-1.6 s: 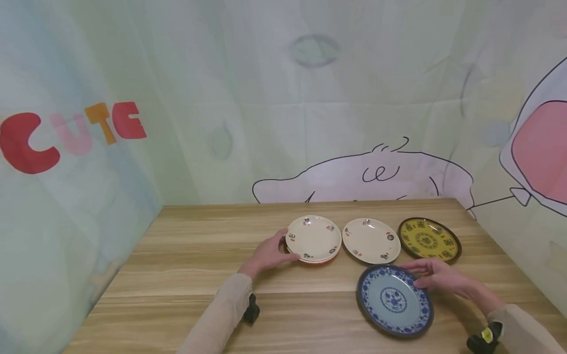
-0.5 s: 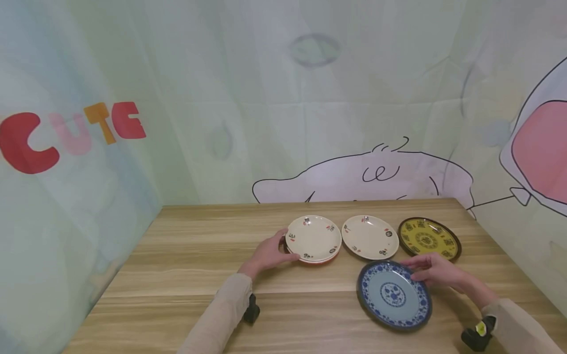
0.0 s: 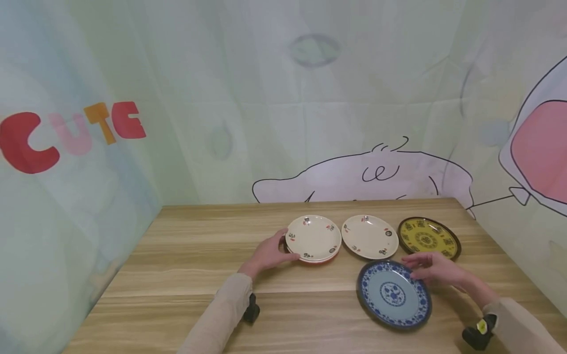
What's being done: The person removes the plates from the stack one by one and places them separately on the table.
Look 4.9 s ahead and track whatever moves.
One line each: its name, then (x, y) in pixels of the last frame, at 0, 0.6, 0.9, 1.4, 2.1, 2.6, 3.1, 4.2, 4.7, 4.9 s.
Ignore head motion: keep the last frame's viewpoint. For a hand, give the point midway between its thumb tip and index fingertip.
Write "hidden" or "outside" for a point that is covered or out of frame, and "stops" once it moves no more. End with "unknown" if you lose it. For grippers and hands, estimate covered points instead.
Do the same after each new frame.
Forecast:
right hand: (393, 266) (387, 253) (371, 245) (344, 238) (329, 236) stops

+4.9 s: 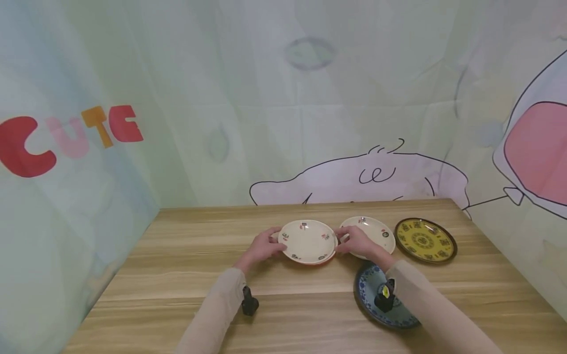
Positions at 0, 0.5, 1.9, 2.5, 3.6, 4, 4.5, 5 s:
cream floral plate: (307, 241) (305, 242) (280, 244) (252, 237) (252, 243) stops
left hand: (274, 237) (273, 236) (246, 238) (220, 236) (220, 241) (221, 242) (221, 245) (221, 247)

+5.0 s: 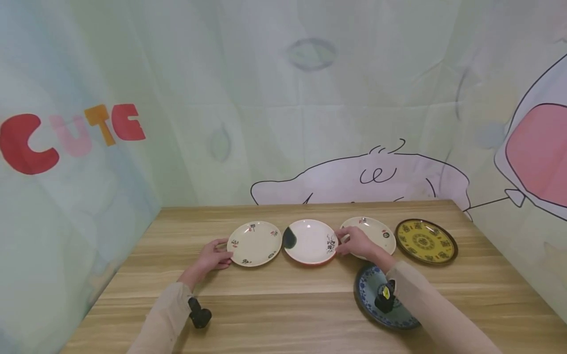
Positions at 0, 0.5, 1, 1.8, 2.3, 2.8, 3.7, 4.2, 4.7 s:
white plate with dark green patch: (310, 241) (310, 241) (310, 241) (310, 241) (310, 241) (309, 241) (310, 240) (304, 240) (289, 232)
left hand: (221, 246) (219, 245) (224, 240) (260, 232) (271, 236) (276, 237) (277, 237) (270, 234) (255, 229)

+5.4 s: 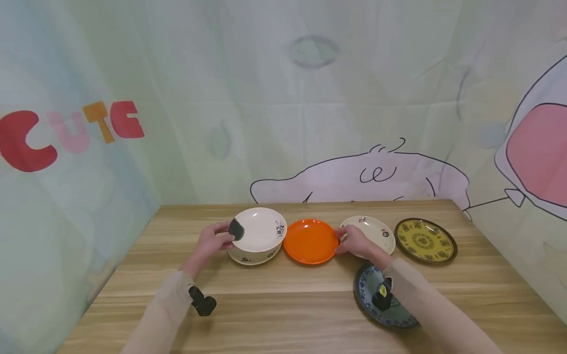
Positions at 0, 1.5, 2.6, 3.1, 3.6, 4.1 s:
white plate with dark green patch: (258, 229) (203, 241) (199, 243) stops
left hand: (224, 229) (170, 248) (167, 253) stops

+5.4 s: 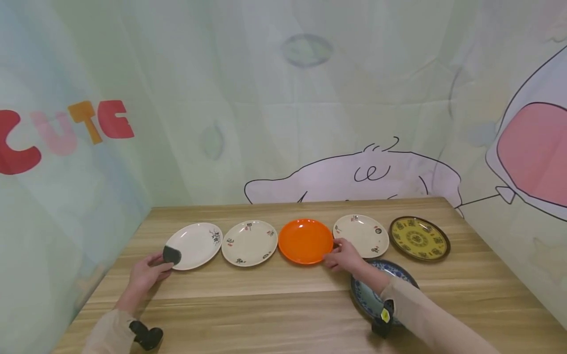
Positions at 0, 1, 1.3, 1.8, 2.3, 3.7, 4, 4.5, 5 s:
orange plate: (306, 241) (306, 239) (306, 240) (306, 242) (306, 246) (267, 283) (256, 294) (249, 304) (247, 300)
right hand: (317, 248) (316, 244) (315, 243) (316, 245) (317, 247) (284, 274) (273, 282) (266, 289) (265, 287)

